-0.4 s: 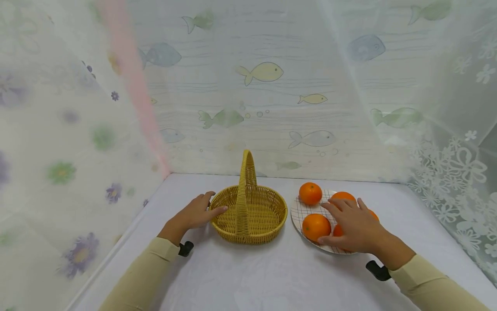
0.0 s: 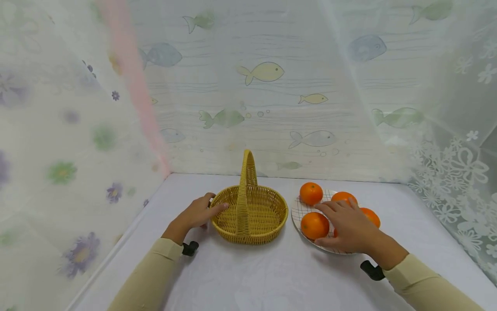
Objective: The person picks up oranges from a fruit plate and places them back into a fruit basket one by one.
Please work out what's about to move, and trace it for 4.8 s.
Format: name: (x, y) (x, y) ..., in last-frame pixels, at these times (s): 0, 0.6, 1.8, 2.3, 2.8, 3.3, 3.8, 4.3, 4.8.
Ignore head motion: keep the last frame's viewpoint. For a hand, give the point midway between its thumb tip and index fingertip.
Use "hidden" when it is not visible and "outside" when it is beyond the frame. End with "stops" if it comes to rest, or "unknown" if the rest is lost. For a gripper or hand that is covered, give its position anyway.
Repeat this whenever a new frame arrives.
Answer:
orange: (315, 225) (316, 227) (311, 218) (309, 213) (302, 207) (295, 202) (290, 199) (287, 196) (284, 194)
right hand: (311, 224) (308, 227) (305, 219) (304, 214) (299, 208) (291, 202) (287, 199) (285, 195) (282, 192)

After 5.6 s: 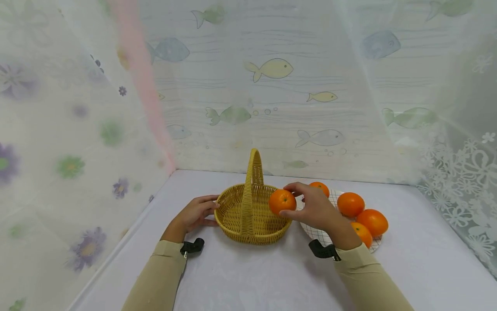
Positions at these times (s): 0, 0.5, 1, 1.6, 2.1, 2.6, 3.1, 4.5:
orange: (283, 203) (279, 208) (273, 217) (270, 220) stops
right hand: (279, 202) (275, 208) (270, 216) (268, 220) (268, 221) (267, 221) (266, 220) (283, 195)

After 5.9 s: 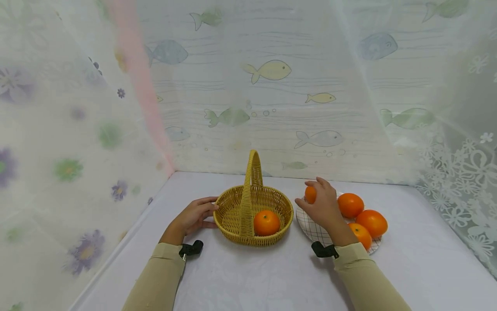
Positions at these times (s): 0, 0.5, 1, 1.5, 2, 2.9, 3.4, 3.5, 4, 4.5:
right hand: (299, 192) (303, 192) (305, 193) (304, 195) (306, 198) (310, 194) (309, 192) (308, 192) (307, 190) (305, 188)

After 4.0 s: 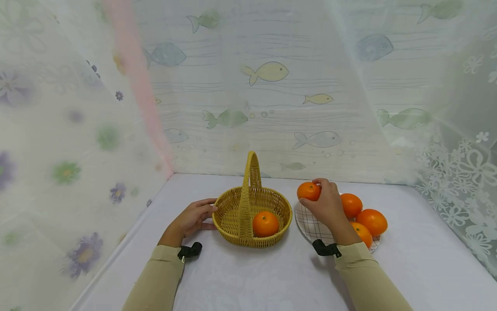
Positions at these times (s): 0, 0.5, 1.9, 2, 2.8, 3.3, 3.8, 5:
orange: (309, 193) (307, 191) (295, 193) (295, 193) (286, 197) (281, 201) (279, 204) (275, 211)
right hand: (305, 190) (304, 189) (291, 190) (291, 190) (282, 195) (277, 199) (274, 201) (270, 210)

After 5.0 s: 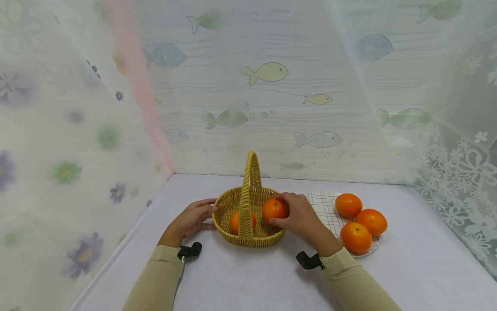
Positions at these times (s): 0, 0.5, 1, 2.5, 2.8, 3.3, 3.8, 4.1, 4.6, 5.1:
orange: (275, 211) (273, 214) (272, 216) (265, 225) stops
right hand: (270, 210) (270, 213) (270, 214) (265, 221) (267, 217) (276, 210) (293, 199) (303, 194) (315, 192) (324, 191)

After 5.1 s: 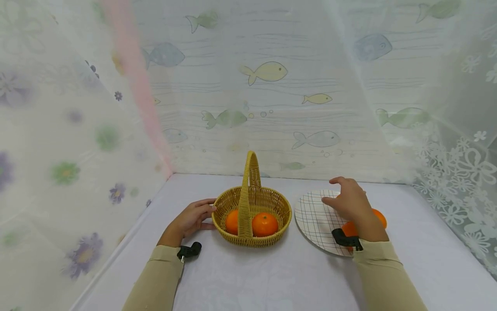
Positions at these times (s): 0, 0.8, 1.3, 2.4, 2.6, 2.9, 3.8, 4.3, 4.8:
orange: (348, 205) (348, 205) (348, 205) (345, 204) (344, 203) (343, 200) (334, 190) (329, 188) (323, 189)
right hand: (324, 191) (335, 194) (339, 198) (339, 201) (339, 200) (337, 197) (329, 190) (325, 188) (320, 187)

